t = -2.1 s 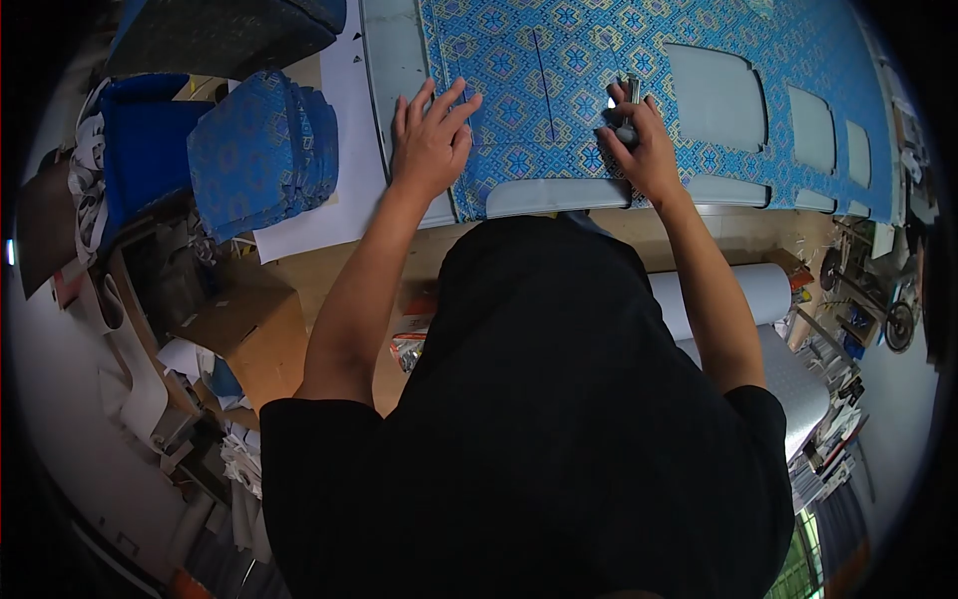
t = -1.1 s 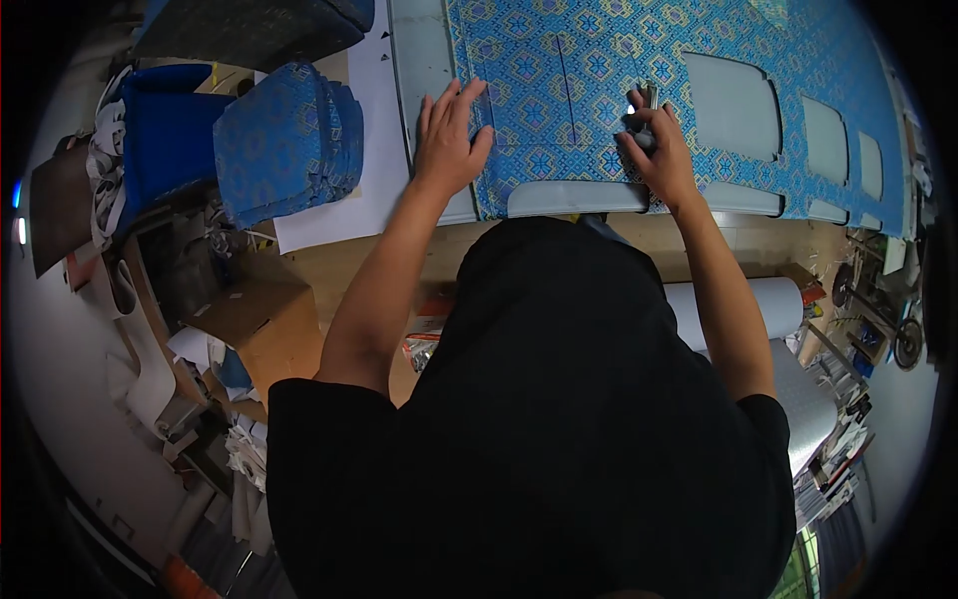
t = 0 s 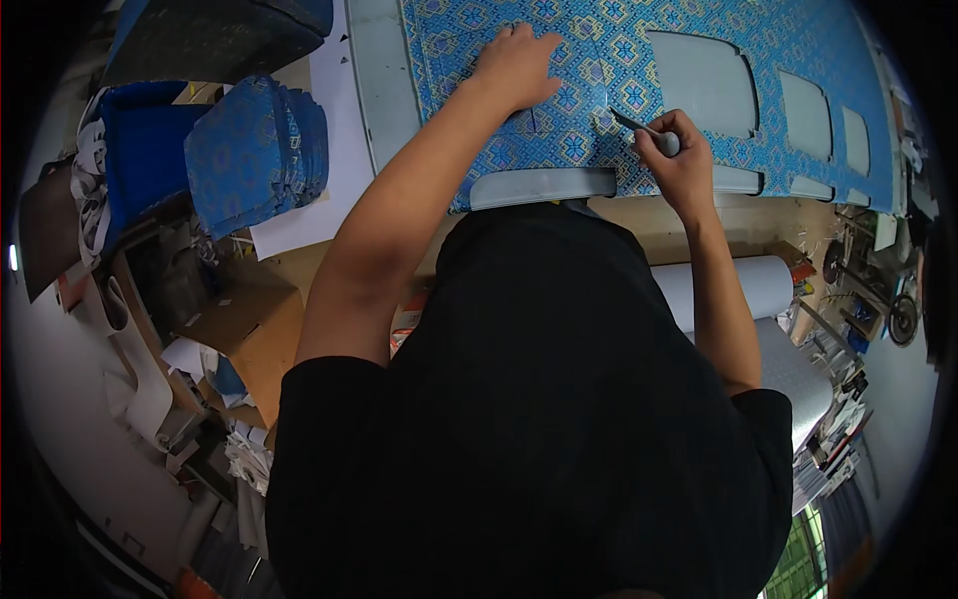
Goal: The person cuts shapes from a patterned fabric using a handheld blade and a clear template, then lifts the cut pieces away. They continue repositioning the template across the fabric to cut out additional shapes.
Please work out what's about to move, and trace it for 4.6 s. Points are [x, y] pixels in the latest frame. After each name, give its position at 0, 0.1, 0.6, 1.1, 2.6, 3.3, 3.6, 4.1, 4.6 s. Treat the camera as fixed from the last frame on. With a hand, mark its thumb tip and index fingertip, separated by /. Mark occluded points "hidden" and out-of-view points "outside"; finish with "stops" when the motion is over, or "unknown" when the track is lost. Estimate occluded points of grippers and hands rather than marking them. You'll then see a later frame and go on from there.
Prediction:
gray utility knife: [648, 133] [649, 132] [643, 125] [623, 132] [611, 139] [625, 116] [619, 110] [615, 113] [635, 74]
left hand: [552, 79]/[557, 38] [563, 92]/[563, 37] [572, 111]/[563, 42] [572, 108]/[565, 41] stops
right hand: [639, 130]/[647, 129] [634, 131]/[642, 127] [634, 131]/[643, 123] [616, 139]/[625, 127] [601, 136]/[615, 132] [621, 123]/[621, 109] [619, 120]/[620, 107] [617, 119]/[622, 107] [618, 88]/[624, 75]

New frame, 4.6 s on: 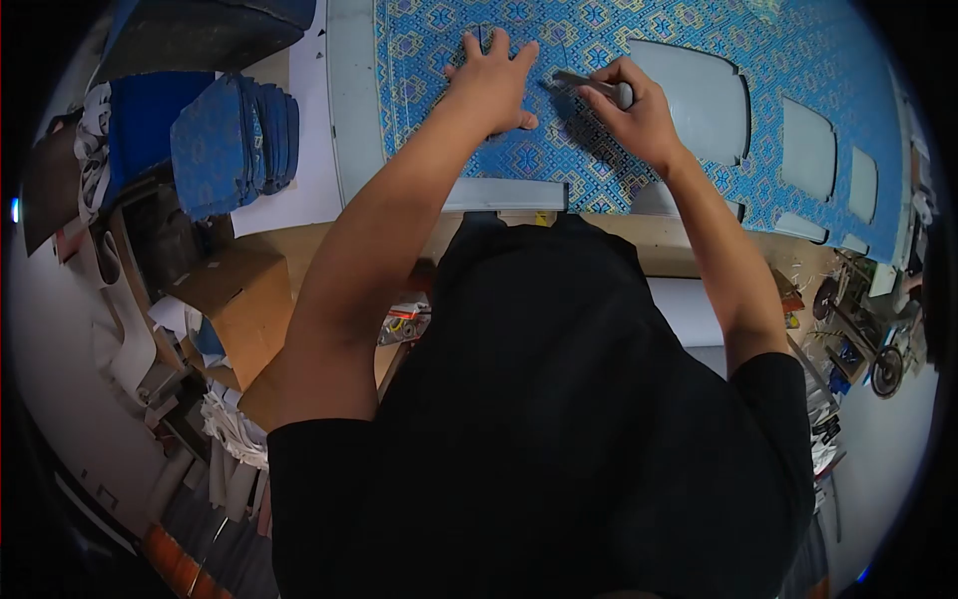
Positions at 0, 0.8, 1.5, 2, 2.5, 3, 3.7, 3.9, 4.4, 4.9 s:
gray utility knife: [599, 87] [554, 35] [568, 26] [574, 10] [563, 15] [560, 20] [574, 17] [576, 15] [611, 105] [617, 155]
right hand: [578, 100]/[587, 87] [540, 32]/[563, 30] [555, 23]/[575, 19] [573, 21]/[566, 8] [568, 22]/[556, 12] [567, 21]/[556, 12] [572, 30]/[562, 20] [580, 28]/[572, 18] [598, 108]/[608, 98] [596, 144]/[607, 145]

